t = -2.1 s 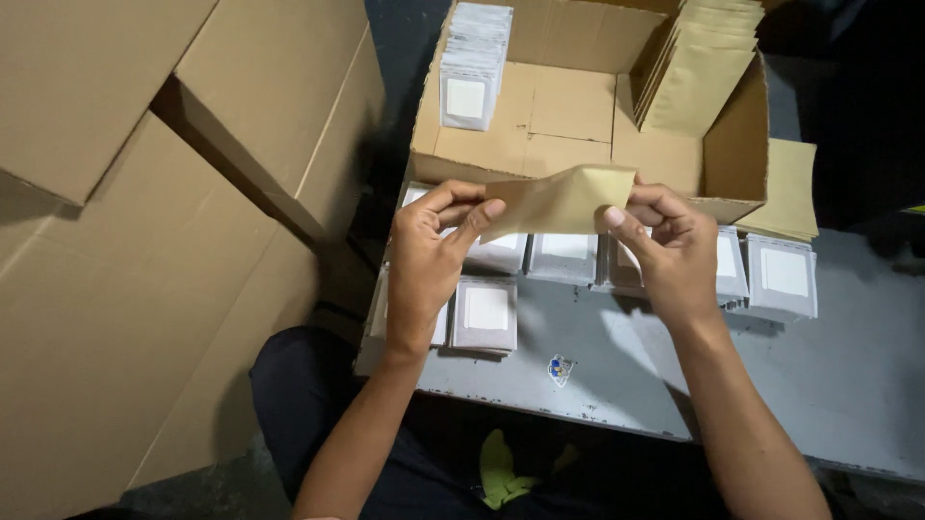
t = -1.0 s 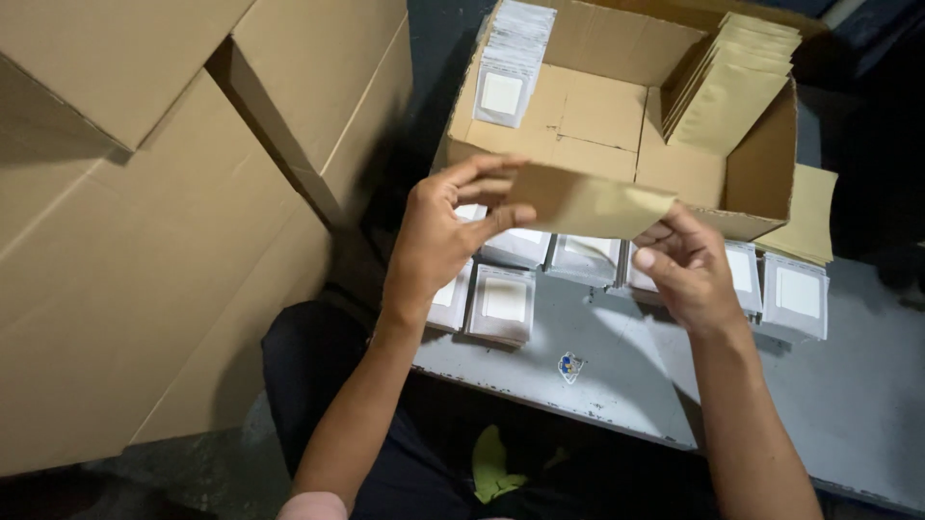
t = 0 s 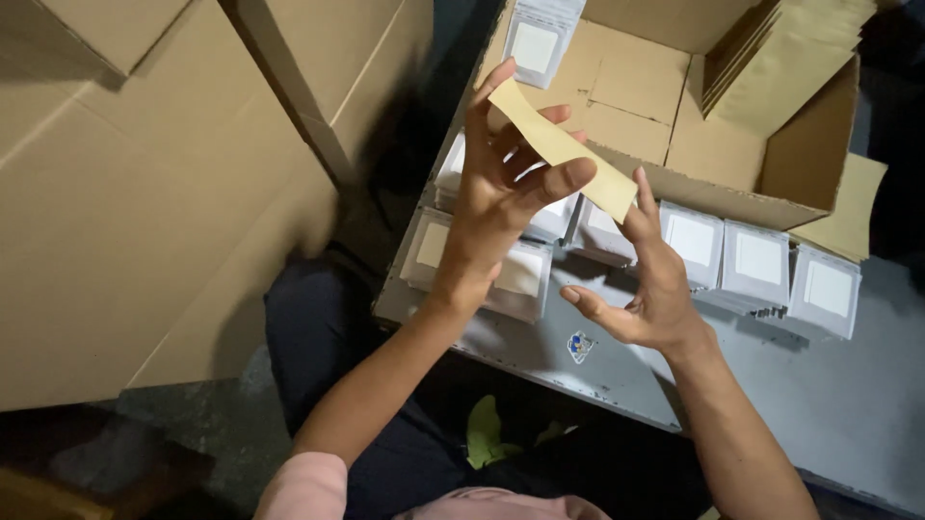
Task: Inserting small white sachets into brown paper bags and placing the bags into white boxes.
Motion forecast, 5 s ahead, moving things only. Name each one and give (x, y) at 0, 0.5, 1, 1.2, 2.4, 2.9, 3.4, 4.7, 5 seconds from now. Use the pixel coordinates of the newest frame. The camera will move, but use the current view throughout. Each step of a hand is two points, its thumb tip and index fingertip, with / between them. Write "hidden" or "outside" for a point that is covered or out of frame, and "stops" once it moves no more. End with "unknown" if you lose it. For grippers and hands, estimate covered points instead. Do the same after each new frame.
brown paper bag: (564, 150) (586, 180) (457, 107) (450, 111) (547, 153) (579, 172) (591, 183) (587, 180) (651, 195)
small white sachet: (517, 277) (517, 277) (517, 277) (510, 276) (684, 208) (668, 220) hidden hidden hidden
left hand: (582, 175)/(514, 71) (599, 227)/(542, 95) (453, 105)/(402, 50) (447, 112)/(395, 56) (543, 134)/(496, 112) (602, 179)/(523, 124) (595, 173)/(533, 143) (562, 142)/(565, 149) (645, 169)/(630, 159)
right hand: (566, 287)/(612, 199) (551, 296)/(595, 213) (530, 306)/(536, 281) (506, 321)/(506, 298) (679, 219)/(721, 211) (653, 214)/(676, 210) (666, 224)/(694, 188) (595, 251)/(595, 234) (691, 196)/(707, 187)

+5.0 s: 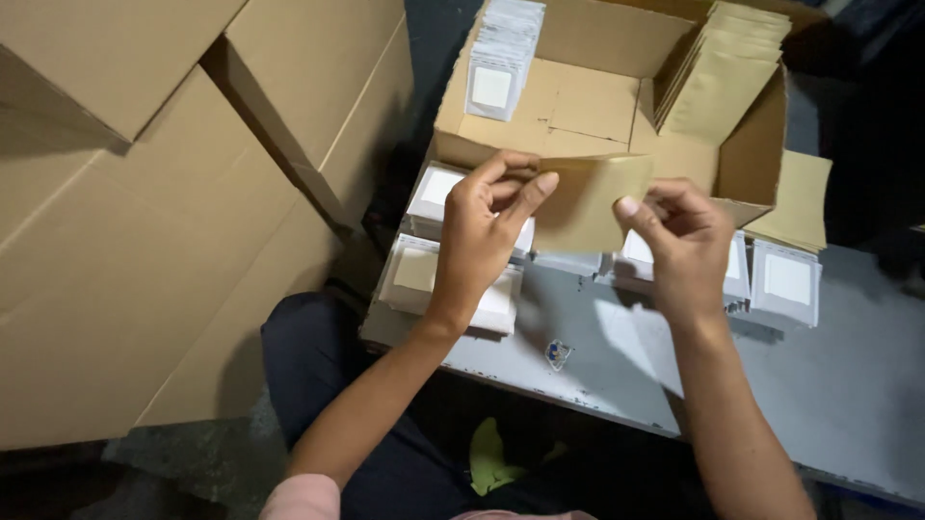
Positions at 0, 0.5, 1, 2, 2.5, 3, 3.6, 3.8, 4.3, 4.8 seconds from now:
brown paper bag: (587, 204) (728, 100) (724, 105) (713, 99) stops
brown paper bag: (798, 201) (798, 201) (798, 201) (798, 188) (790, 191) (703, 188) (550, 183) (539, 188) (553, 197) (546, 191)
left hand: (554, 179)/(546, 173) (703, 71)/(702, 67) (688, 82)/(710, 68) (599, 128)/(610, 105) (476, 197)/(490, 176) (504, 188)/(511, 161) (508, 193)/(498, 191) (490, 171)/(487, 178) (511, 205)/(490, 139) (503, 190)/(499, 138)
right hand: (617, 201)/(631, 192) (776, 90)/(793, 84) (777, 96)/(787, 90) (769, 215)/(816, 192) (796, 207)/(835, 174) unknown

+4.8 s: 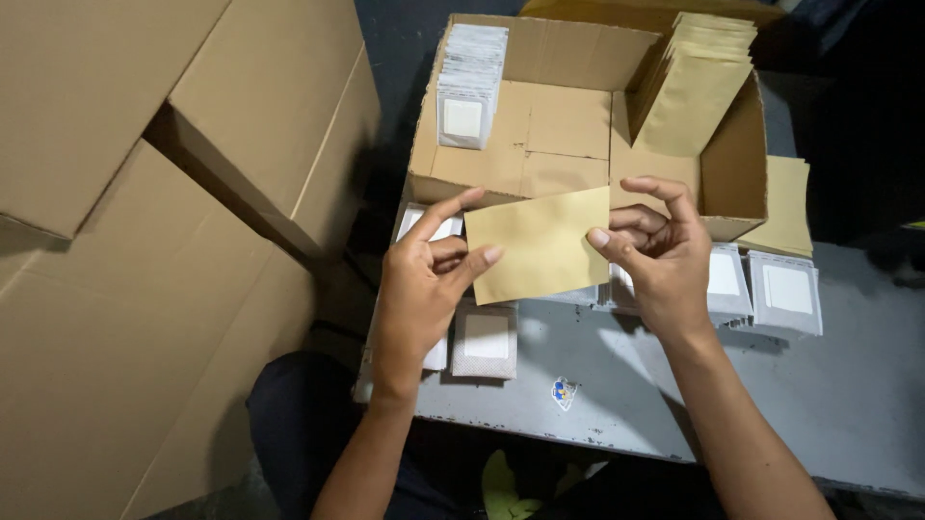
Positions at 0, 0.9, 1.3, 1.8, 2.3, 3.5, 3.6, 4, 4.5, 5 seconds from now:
brown paper bag: (538, 244) (557, 255) (596, 285) (528, 229) (523, 232) (538, 232) (533, 240) (529, 259) stops
left hand: (492, 251)/(481, 192) (490, 260)/(498, 256) (537, 278)/(506, 210) (478, 234)/(458, 216) (471, 231)/(453, 217) (496, 259)/(477, 252) (498, 259)/(480, 245) (514, 272)/(495, 249) (510, 273)/(485, 256) (483, 254)/(455, 267)
right hand: (603, 236)/(633, 190) (571, 278)/(587, 256) (600, 257)/(594, 238) (588, 235)/(601, 225) (580, 245)/(614, 230) (575, 252)/(591, 237) (574, 256)/(588, 248) (573, 258)/(585, 241) (573, 263)/(575, 247) (578, 265)/(571, 252)

